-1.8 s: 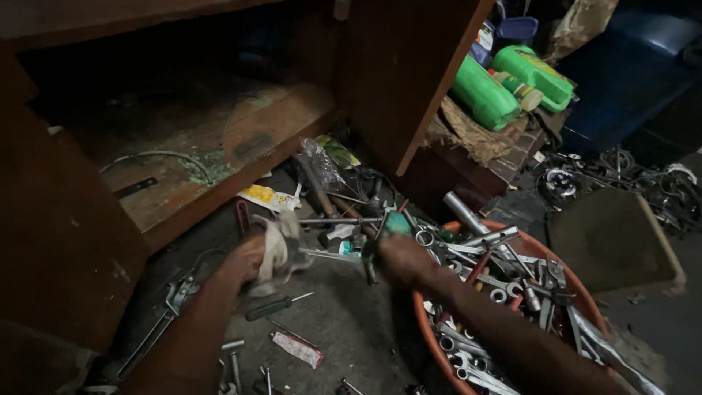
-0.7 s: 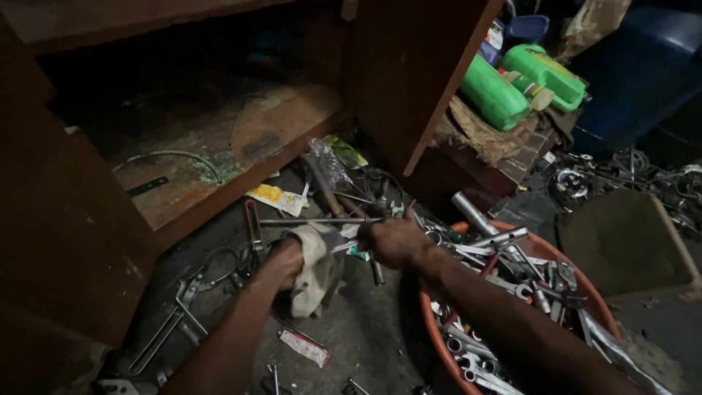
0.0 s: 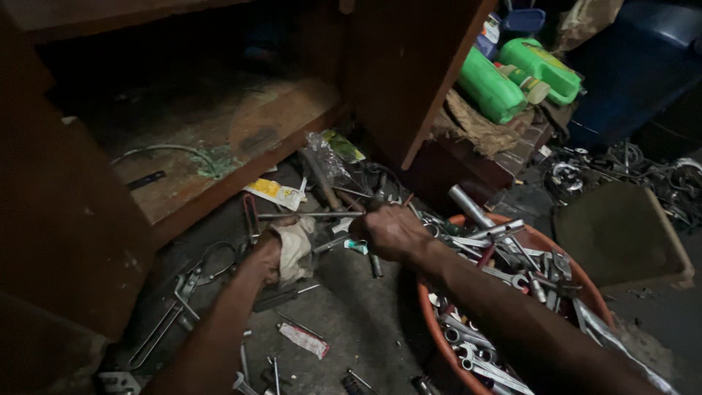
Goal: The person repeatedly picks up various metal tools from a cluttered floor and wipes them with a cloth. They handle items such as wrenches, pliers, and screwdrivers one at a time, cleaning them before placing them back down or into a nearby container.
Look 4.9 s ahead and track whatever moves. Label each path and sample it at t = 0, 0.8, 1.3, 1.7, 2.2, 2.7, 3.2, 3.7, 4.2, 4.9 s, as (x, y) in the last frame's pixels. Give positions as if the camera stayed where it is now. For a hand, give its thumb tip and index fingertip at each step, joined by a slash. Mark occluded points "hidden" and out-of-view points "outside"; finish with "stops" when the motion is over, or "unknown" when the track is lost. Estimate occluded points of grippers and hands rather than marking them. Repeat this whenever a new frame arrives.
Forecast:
dirty white cloth: (293, 251) (304, 246) (284, 239) (277, 242) (274, 251) (307, 237) (304, 239) (285, 219) (302, 220) (297, 209)
slim steel tool: (331, 244) (411, 196) hidden hidden hidden hidden hidden hidden hidden hidden
tubular socket spanner: (375, 263) (375, 263) (375, 263) (375, 263) (367, 241) (336, 220) (317, 228) hidden hidden hidden
left hand: (304, 230)/(307, 226) (292, 226)/(297, 224) (303, 210)/(310, 211) (278, 206)/(286, 208) (299, 212)/(306, 217) (328, 211)/(337, 218) (310, 200)/(317, 206) (291, 194)/(305, 197) (306, 194)/(317, 199) (319, 211)/(312, 213)
right hand: (369, 234)/(363, 235) (441, 204)/(437, 196) (481, 209)/(485, 201) (377, 255)/(378, 243) (367, 267)/(378, 266) (336, 224)/(345, 213) (323, 228)/(320, 242) (305, 222)/(313, 207) (331, 219)/(335, 205) (329, 237)/(330, 203)

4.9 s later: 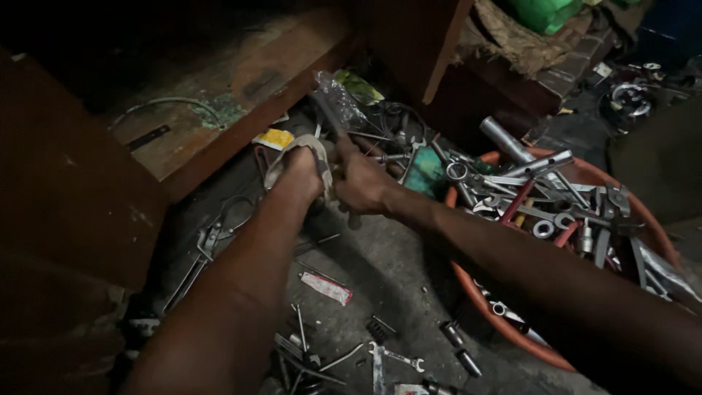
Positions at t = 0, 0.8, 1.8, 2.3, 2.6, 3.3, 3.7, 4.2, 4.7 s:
dirty white cloth: (307, 157) (360, 160) (361, 224) (341, 200) (283, 192) (234, 177) (216, 180) (252, 169) (306, 147)
tubular socket spanner: hidden hidden (374, 170) (465, 128) (543, 197) (543, 197) (543, 197) hidden hidden
red-handled oil filter wrench: (262, 165) (262, 165) (262, 165) (262, 165) (262, 165) (262, 165) (250, 177) (162, 82) (306, 156)
left hand: (331, 157)/(324, 161) (372, 144)/(389, 155) (358, 193)/(358, 201) (332, 177)/(340, 180) (269, 174)/(278, 171) (229, 143)/(237, 139) (211, 157)/(220, 154) (280, 141)/(286, 141) (326, 129)/(329, 130)
right hand: (335, 181)/(335, 145) (377, 165)/(382, 165) (383, 146)/(381, 141) (508, 101)/(500, 100) (569, 161)/(580, 161) (364, 188)/(367, 181) (316, 216)/(315, 211) (316, 154)/(315, 140) (355, 133)/(367, 124)

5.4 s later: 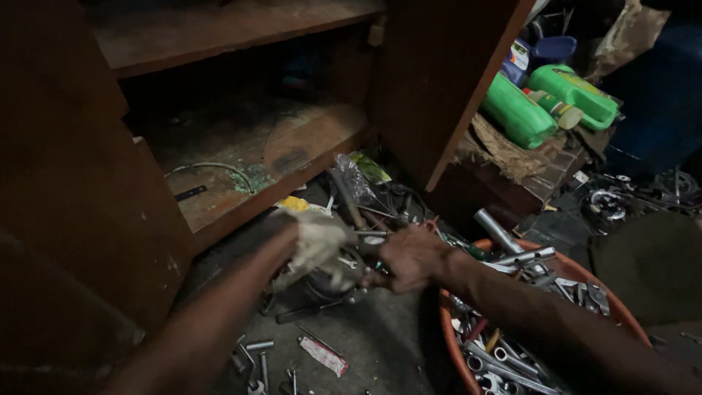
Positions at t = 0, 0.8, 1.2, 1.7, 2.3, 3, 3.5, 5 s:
dirty white cloth: (316, 248) (342, 256) (316, 252) (316, 248) (311, 252) (319, 279) (328, 279) (334, 269)
red-handled oil filter wrench: (342, 276) (374, 273) (372, 217) (357, 220) (338, 237) (366, 242) (379, 228) (519, 236)
left hand: (337, 229)/(342, 234) (355, 236)/(359, 245) (325, 228)/(334, 234) (328, 233)/(337, 236) (332, 234)/(334, 238) (349, 266)/(354, 273) (348, 252)/(354, 258) (336, 238)/(347, 249)
right hand: (371, 279)/(381, 261) (402, 243)/(409, 242) (425, 209)/(436, 213) (378, 257)/(384, 260) (378, 212)/(375, 215) (405, 184)/(402, 197) (442, 189)/(439, 189) (508, 171)/(509, 190)

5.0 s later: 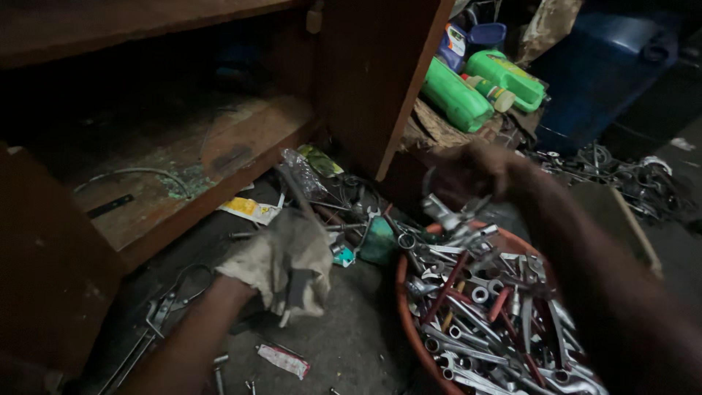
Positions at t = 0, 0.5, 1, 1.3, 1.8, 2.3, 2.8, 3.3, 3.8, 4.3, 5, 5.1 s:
dirty white cloth: (283, 264) (259, 244) (264, 243) (251, 256) (269, 255) (282, 269) (283, 268) (274, 264) (282, 259) (296, 246) (270, 239) (279, 235)
red-handled oil filter wrench: (455, 214) (496, 254) (508, 256) stops
short chrome socket: hidden (309, 243) (309, 243) (315, 245) (318, 226) (318, 246) (313, 243) (321, 238) (317, 241) (347, 205) hidden hidden
left hand: (282, 232)/(295, 242) (251, 209)/(271, 216) (273, 208)/(287, 214) (245, 225)/(260, 231) (278, 233)/(290, 242) (279, 239)/(291, 247) (305, 253)/(310, 266) (291, 250)/(300, 256) (295, 238)/(303, 243) (305, 236)/(313, 240) (283, 218)/(290, 223) (287, 215)/(294, 220)
right hand: (444, 151)/(448, 169) (470, 230)/(478, 232) (392, 219)/(400, 209) (322, 241)/(330, 231) (317, 230)/(320, 216) (316, 250)/(316, 247) (312, 258)/(310, 228) (326, 242)/(323, 231) (309, 221)/(314, 203) (347, 207)/(347, 213) (510, 206)/(525, 200) (499, 203)/(511, 199)

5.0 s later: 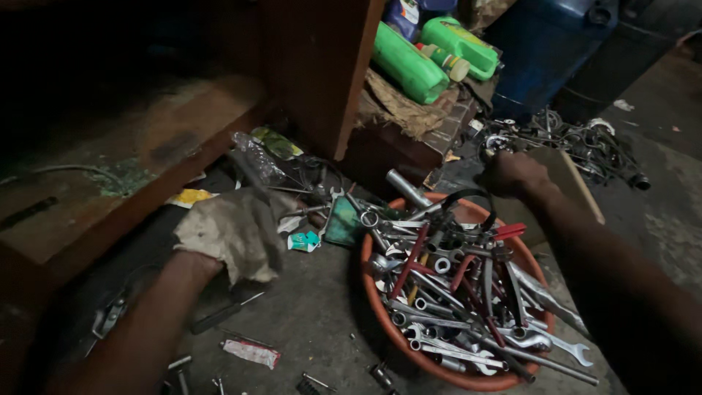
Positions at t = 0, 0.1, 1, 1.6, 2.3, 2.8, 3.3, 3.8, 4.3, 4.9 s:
dirty white cloth: (233, 233) (243, 228) (133, 269) (147, 289) (240, 229) (266, 226) (288, 236) (284, 241) (298, 234) (300, 223)
small open-end wrench: hidden hidden (235, 241) (267, 252) hidden hidden hidden hidden hidden hidden
left hand: (245, 210)/(254, 214) (249, 206)/(257, 210) (118, 255)/(126, 258) (127, 294)/(128, 298) (254, 210)/(265, 211) (259, 212)/(269, 214) (292, 212)/(295, 221) (292, 230)/(288, 238) (307, 208)/(311, 220) (294, 206)/(300, 210)
right hand: (476, 182)/(490, 175) (465, 180)/(477, 175) (263, 257)/(262, 252) (287, 265)/(292, 253) (260, 233)/(264, 235) (303, 226)/(300, 231) (309, 206)/(304, 205) (304, 211)/(308, 223) (317, 194)/(315, 208) (455, 137)/(464, 136)

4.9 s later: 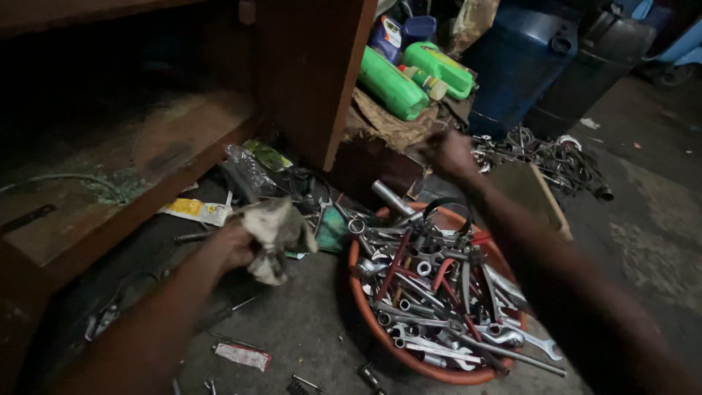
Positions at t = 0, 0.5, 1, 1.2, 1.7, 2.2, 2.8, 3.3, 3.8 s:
dirty white cloth: (274, 234) (231, 214) (225, 238) (182, 248) (111, 285) (94, 290) (150, 276) (249, 244) (252, 248)
wide round metal socket: hidden hidden hidden hidden hidden (203, 247) (227, 239) (268, 229) (269, 259)
left hand: (268, 217)/(274, 221) (219, 206)/(230, 209) (211, 206)/(225, 209) (184, 218)/(200, 222) (102, 248)/(127, 253) (74, 257)/(96, 262) (148, 252)/(161, 258) (258, 212)/(266, 217) (258, 210)/(269, 218)
right hand: (419, 150)/(427, 149) (415, 187)/(425, 184) (331, 219)/(336, 210) (305, 226)/(315, 217) (265, 231)/(266, 220) (216, 245)/(217, 243) (226, 233)/(239, 238) (272, 219)/(278, 232) (263, 260)/(268, 251)

